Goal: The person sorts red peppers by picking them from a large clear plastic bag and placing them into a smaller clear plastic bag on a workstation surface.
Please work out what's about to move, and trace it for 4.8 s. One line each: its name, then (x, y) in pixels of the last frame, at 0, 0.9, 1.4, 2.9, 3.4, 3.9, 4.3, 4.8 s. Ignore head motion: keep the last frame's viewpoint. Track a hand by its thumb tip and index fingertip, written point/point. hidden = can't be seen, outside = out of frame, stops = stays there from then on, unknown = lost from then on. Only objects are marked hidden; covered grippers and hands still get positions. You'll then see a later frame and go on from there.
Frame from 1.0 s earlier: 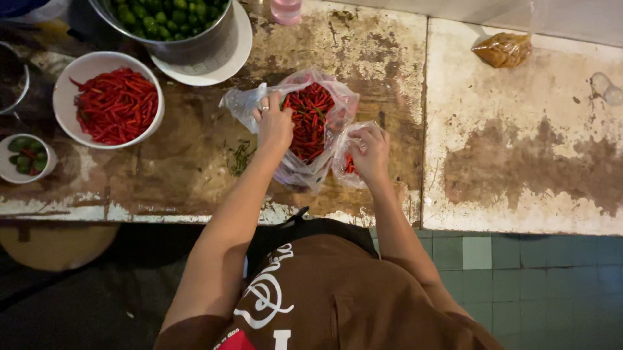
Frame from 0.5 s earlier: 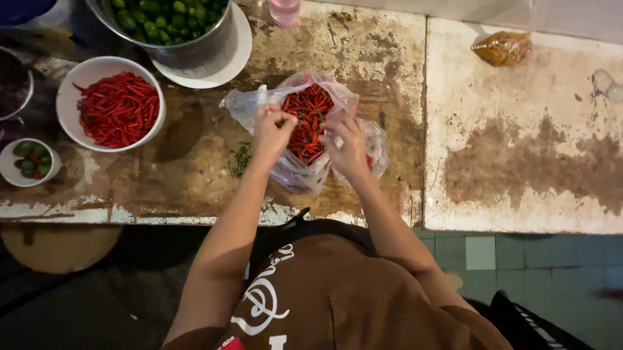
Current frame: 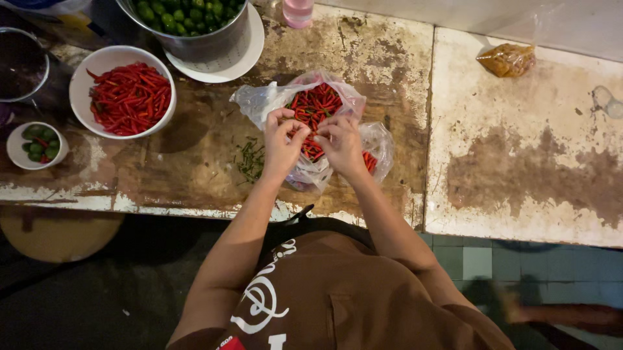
red chili pepper: (311, 133) (337, 142) hidden hidden hidden hidden hidden hidden
red chili pepper: hidden hidden hidden (301, 123) (301, 133) (360, 144) hidden hidden
left hand: (307, 130)/(304, 132) (291, 140)/(287, 141) (248, 157)/(238, 147) (298, 136)/(295, 133) (301, 141)/(298, 142) (248, 161)/(249, 160) (294, 135)/(293, 127) (289, 136)/(290, 133)
right hand: (317, 140)/(320, 134) (335, 146)/(336, 143) (320, 138)/(320, 135) (308, 126)/(307, 123) (312, 130)/(308, 132) (364, 150)/(367, 144) (348, 146)/(350, 141) (327, 146)/(329, 140)

